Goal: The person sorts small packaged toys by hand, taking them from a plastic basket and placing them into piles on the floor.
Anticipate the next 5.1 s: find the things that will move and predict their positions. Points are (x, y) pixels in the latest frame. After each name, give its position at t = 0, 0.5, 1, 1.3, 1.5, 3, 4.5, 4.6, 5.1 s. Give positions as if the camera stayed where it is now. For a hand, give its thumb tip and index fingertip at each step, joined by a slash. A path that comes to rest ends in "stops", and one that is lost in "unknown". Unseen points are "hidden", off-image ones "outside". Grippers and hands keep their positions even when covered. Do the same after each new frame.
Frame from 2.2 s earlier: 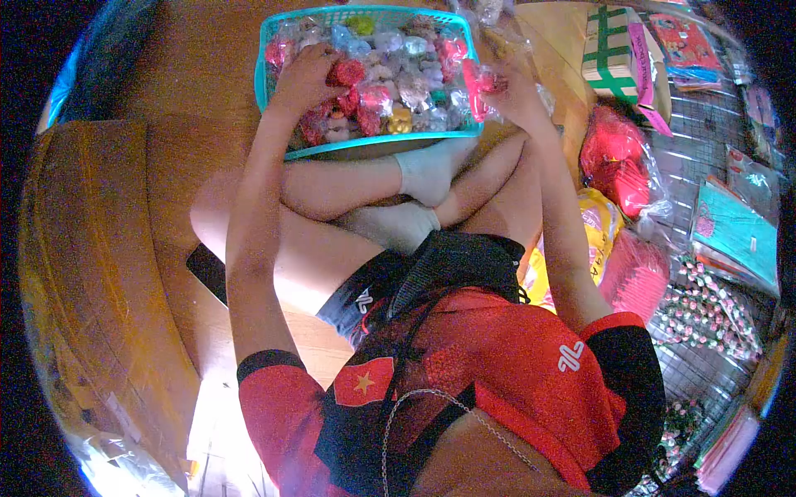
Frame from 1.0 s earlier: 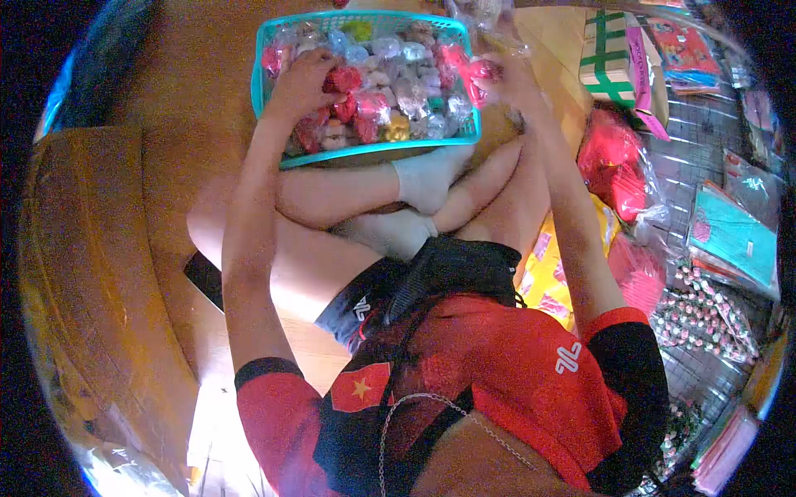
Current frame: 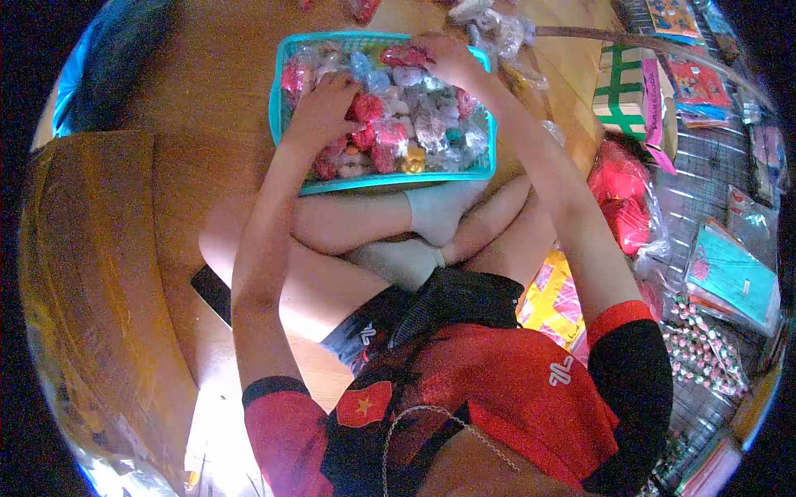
blue-grey toy in clear wrapper: hidden hidden (517, 40) (517, 40) (499, 36) (345, 45) (388, 50) stops
left hand: (357, 125)/(359, 86) (358, 128)/(357, 86) (355, 121)/(358, 79) (344, 94)/(347, 68) (346, 82)/(351, 69) (289, 49)/(282, 33) (366, 63)/(367, 45) (363, 57)/(367, 42) (358, 44)/(362, 40)
right hand: (418, 60)/(407, 44) (414, 61)/(405, 44) (415, 71)/(417, 41) (424, 55)/(422, 36) (489, 21)/(491, 12) (365, 50)/(349, 22) (416, 71)/(421, 37) (413, 69)/(418, 34) (418, 73)/(417, 45)

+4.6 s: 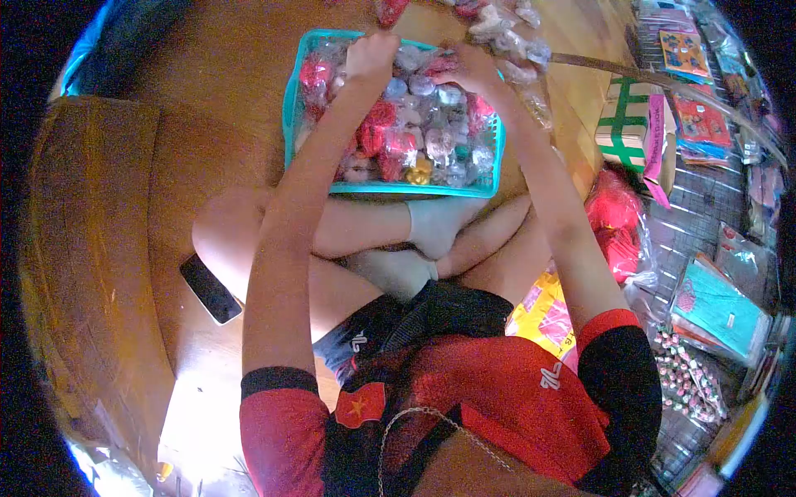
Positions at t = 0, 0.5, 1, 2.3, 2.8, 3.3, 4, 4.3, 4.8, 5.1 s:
blue-grey toy in clear wrapper: (412, 57) (409, 59) (412, 61) hidden (394, 54) stops
white toy in clear wrapper: (491, 22) (491, 22) (491, 22) (497, 35) (475, 156) (479, 167) hidden hidden hidden hidden
yellow toy in clear wrapper: (536, 106) (536, 106) (536, 106) (536, 106) (536, 106) (536, 106) (536, 106) (538, 114) (509, 162) (496, 164)
left hand: (383, 61)/(389, 47) (380, 48)/(384, 44) (381, 55)/(381, 48) (501, 29)/(490, 21) (492, 183)/(473, 182) (487, 182)/(503, 143) (470, 181)/(494, 142) (470, 182)/(494, 139) (477, 182)/(496, 137) (482, 176)/(498, 133)
right hand: (431, 81)/(441, 46) (435, 85)/(438, 57) (426, 83)/(435, 57) (510, 115)/(505, 109) (499, 146)/(498, 129) (498, 143)/(499, 130) (555, 116)/(568, 109) (543, 122)/(552, 112) (530, 176)/(514, 167) (515, 179)/(505, 171)

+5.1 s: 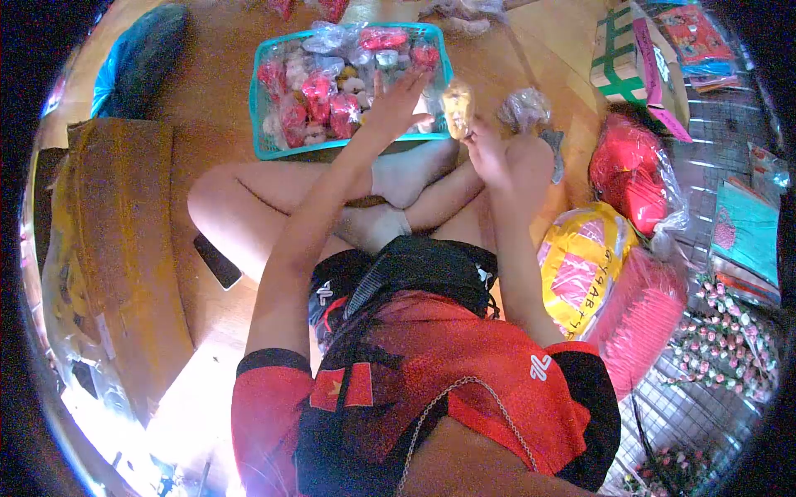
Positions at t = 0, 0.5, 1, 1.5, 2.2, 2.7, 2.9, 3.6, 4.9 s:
yellow toy in clear wrapper: (456, 109) (443, 108) (431, 99) (294, 133) (266, 121) stops
beige toy in clear wrapper: (466, 25) (466, 25) (466, 25) (466, 25) (466, 25) (466, 25) (466, 25) (463, 29) (290, 108)
left hand: (429, 117)/(427, 72) (429, 122)/(436, 80) (298, 99)/(304, 83) (236, 122)/(240, 110) (270, 138)/(258, 103) (264, 119)/(271, 94) (269, 117)/(272, 93) (255, 116)/(247, 96) (288, 133)/(273, 89)
right hand: (473, 117)/(464, 113) (453, 108)/(465, 90) (449, 114)/(453, 103) (316, 117)/(307, 107) (285, 129)/(276, 109) (298, 147)/(295, 124) (342, 113)/(337, 102) (471, 36)/(473, 17) (298, 109)/(296, 85)

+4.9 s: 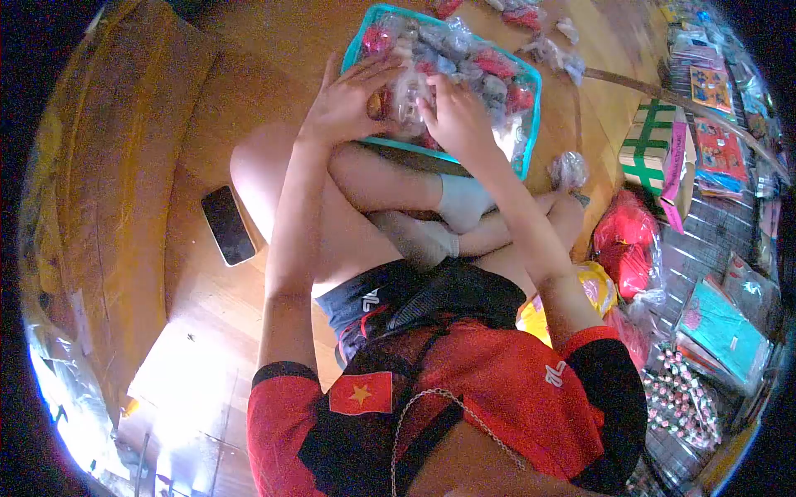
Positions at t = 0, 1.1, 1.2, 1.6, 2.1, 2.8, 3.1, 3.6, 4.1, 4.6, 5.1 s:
beige toy in clear wrapper: (409, 97) (399, 108) (399, 107) (401, 111) (403, 106) (412, 103) stops
orange toy in clear wrapper: hidden hidden hidden hidden hidden hidden hidden (503, 115) (460, 149) (453, 146) (467, 147)
left hand: (394, 123)/(404, 67) (379, 127)/(398, 68) (380, 124)/(401, 70) (388, 113)/(405, 70) (392, 126)/(401, 76) (401, 125)/(409, 78) (396, 123)/(403, 81) (402, 124)/(407, 64) (432, 123)/(439, 84) (443, 134)/(457, 112) (453, 146)/(459, 134)
right hand: (419, 103)/(430, 77) (415, 123)/(415, 94) (414, 123)/(412, 92) (419, 106)/(418, 100) (415, 99)/(418, 92) (531, 58)/(535, 55) (534, 49)/(538, 46) (504, 106)/(501, 91) (463, 162)/(465, 132) (451, 170)/(451, 141) (488, 155)/(488, 135)

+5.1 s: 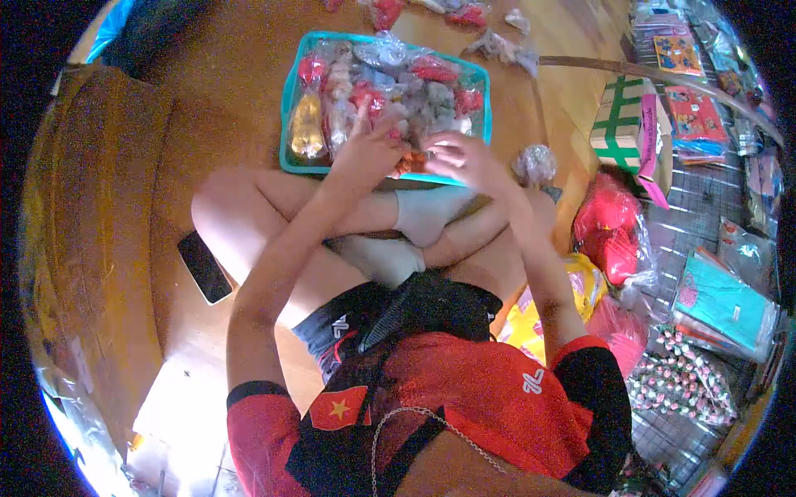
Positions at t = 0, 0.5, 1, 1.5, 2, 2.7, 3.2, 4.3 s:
mauve toy in clear wrapper: (490, 46) (490, 46) (483, 52) (512, 70) (421, 113) (415, 106) (417, 111) (449, 108)
left hand: (396, 163)/(402, 150) (397, 153)/(398, 144) (398, 163)/(398, 151) (398, 163)/(397, 152) (392, 165)/(397, 152) (401, 138)/(407, 115) (392, 129)/(408, 85) (449, 148)/(449, 115)
right hand: (430, 166)/(428, 146) (495, 47)/(492, 45) (494, 40)/(497, 42) (521, 67)/(529, 61) (413, 122)/(425, 98) (409, 120)/(418, 101) (419, 121)/(438, 97) (453, 118)/(445, 99)

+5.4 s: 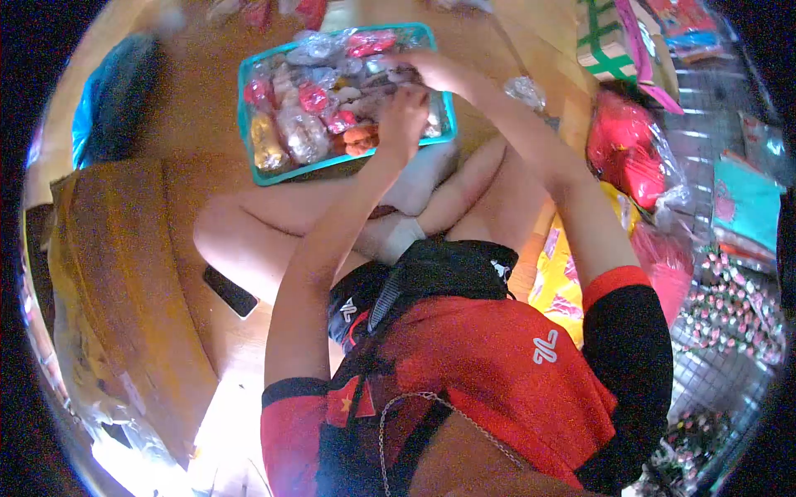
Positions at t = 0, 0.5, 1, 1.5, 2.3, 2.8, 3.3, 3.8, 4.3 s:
lilac toy in clear wrapper: hidden (518, 100) (516, 90) (440, 84) (434, 92) (436, 98) (434, 103) (442, 95) (447, 97)
left hand: (418, 115)/(422, 103) (427, 126)/(427, 92) (421, 122)/(422, 100) (422, 118)/(418, 100) (416, 118)/(410, 105) (414, 119)/(409, 103) (416, 116)/(414, 99) (428, 118)/(425, 72) (434, 109)/(437, 90)
right hand: (395, 74)/(381, 63) (528, 79)/(531, 62) (521, 94)/(535, 75) (447, 91)/(461, 58) (437, 114)/(428, 85) (442, 109)/(426, 90) (434, 107)/(424, 93) (437, 108)/(435, 77) (515, 85)/(529, 66)

